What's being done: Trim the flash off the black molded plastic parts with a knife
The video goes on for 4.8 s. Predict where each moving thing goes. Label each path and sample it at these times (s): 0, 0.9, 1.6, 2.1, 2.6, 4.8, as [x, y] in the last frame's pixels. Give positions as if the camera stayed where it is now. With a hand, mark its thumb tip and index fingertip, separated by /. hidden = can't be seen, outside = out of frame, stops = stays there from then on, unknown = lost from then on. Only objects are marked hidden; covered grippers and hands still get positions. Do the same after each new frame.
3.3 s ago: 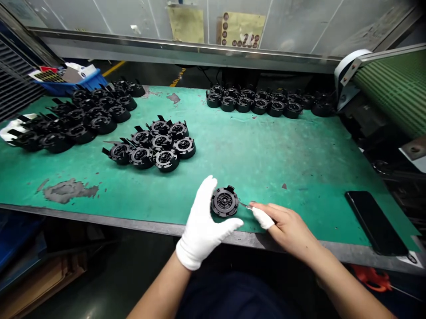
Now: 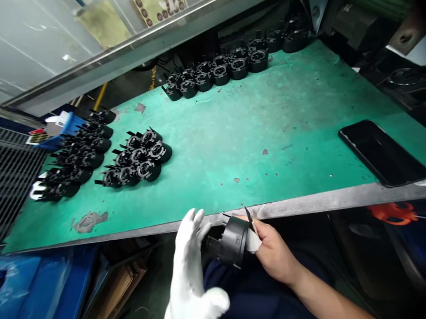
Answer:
black round molded plastic part: [231, 242] [207, 221] [211, 222] [210, 224] [210, 225] hidden
slim metal trimming knife: [252, 222] [226, 227] [228, 228] [226, 227] [227, 226] outside
right hand: [237, 235]/[225, 222] [231, 232]/[220, 235] [232, 232]/[229, 245] [232, 231]/[224, 238] [231, 229]/[228, 244] outside

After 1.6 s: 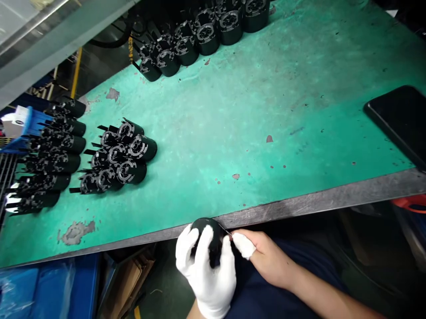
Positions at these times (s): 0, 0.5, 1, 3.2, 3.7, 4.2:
black round molded plastic part: [208, 239] [209, 242] [212, 243] hidden hidden [97, 206]
slim metal trimming knife: [230, 234] [228, 232] [228, 231] hidden hidden [209, 165]
left hand: [220, 239]/[210, 232] [222, 240]/[216, 239] [224, 240]/[223, 242] unknown
right hand: [235, 240]/[231, 254] [234, 239]/[226, 245] [233, 237]/[231, 252] unknown

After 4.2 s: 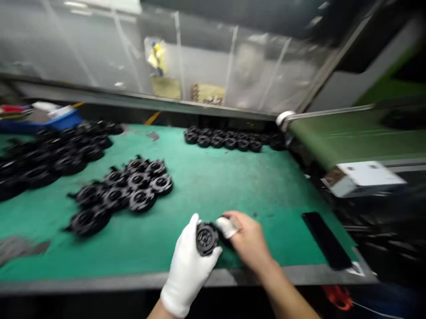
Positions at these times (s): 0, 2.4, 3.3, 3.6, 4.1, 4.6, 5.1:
black round molded plastic part: [207, 238] [227, 232] [229, 236] [220, 238] [220, 243] [202, 244] [203, 244]
slim metal trimming knife: [225, 219] [250, 221] [266, 210] [248, 228] [256, 203] [222, 238] [242, 209]
right hand: [229, 226]/[225, 222] [251, 231]/[243, 222] [276, 218]/[264, 210] [260, 236]/[247, 228] [263, 211]/[255, 205] [233, 243]/[224, 236] [258, 220]/[246, 211]

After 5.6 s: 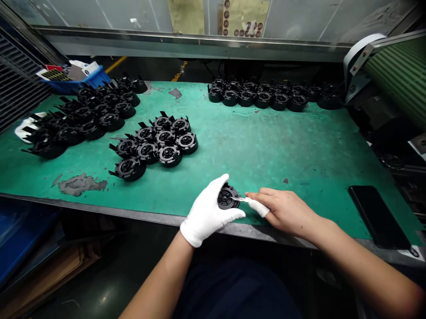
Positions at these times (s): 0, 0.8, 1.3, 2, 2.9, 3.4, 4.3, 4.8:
right hand: [260, 205]/[245, 196] [263, 208]/[246, 196] [264, 210]/[249, 196] [256, 207]/[244, 201] [258, 204]/[245, 198] [257, 221]/[246, 219] [266, 211]/[254, 211] [268, 210]/[254, 212]

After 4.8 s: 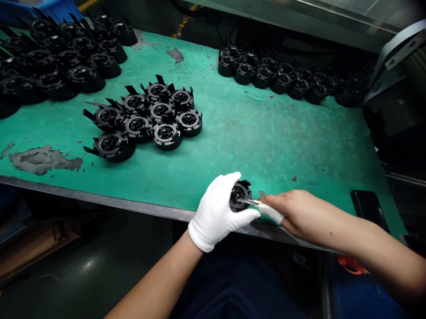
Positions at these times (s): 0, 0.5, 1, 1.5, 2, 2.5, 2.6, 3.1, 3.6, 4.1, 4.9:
black round molded plastic part: [240, 196] [241, 196] [240, 195] [251, 194] [262, 194] [257, 199] [256, 199] [257, 199] [256, 199] [253, 196] [254, 195]
slim metal trimming knife: [254, 202] [255, 190] [254, 206] [249, 194] [271, 168] [268, 203] [269, 201] [272, 207] [268, 213] [268, 179] [267, 207]
right hand: [281, 211]/[264, 211] [274, 197]/[258, 189] [275, 218]/[255, 209] [265, 219]/[253, 203] [276, 189]/[266, 173] [288, 220]/[271, 201] [290, 219]/[272, 200] [295, 227]/[275, 206] [289, 237]/[266, 214] [281, 201]/[265, 184] [286, 225]/[267, 209]

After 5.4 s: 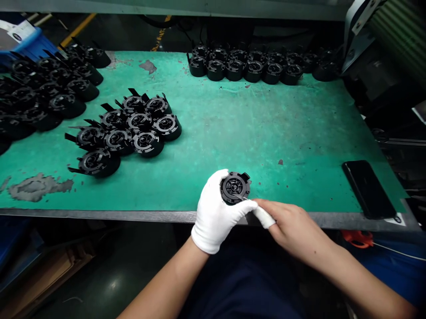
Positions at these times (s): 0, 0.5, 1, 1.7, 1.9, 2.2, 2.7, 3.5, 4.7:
slim metal trimming knife: [249, 201] [247, 188] [246, 187] [246, 181] [256, 199] [257, 193] [248, 191] [249, 183] [247, 198]
left hand: [255, 202]/[228, 173] [254, 200]/[229, 172] [255, 200]/[229, 172] [252, 198]/[230, 174] [255, 199]/[231, 177] [255, 198]/[232, 179] [238, 203]/[238, 162] [244, 200]/[239, 168] [255, 206]/[229, 173]
right hand: [269, 214]/[251, 202] [264, 196]/[251, 184] [264, 196]/[252, 184] [264, 190]/[253, 181] [274, 207]/[260, 196] [274, 203]/[263, 192] [268, 194]/[253, 187] [272, 189]/[255, 180] [269, 212]/[248, 199]

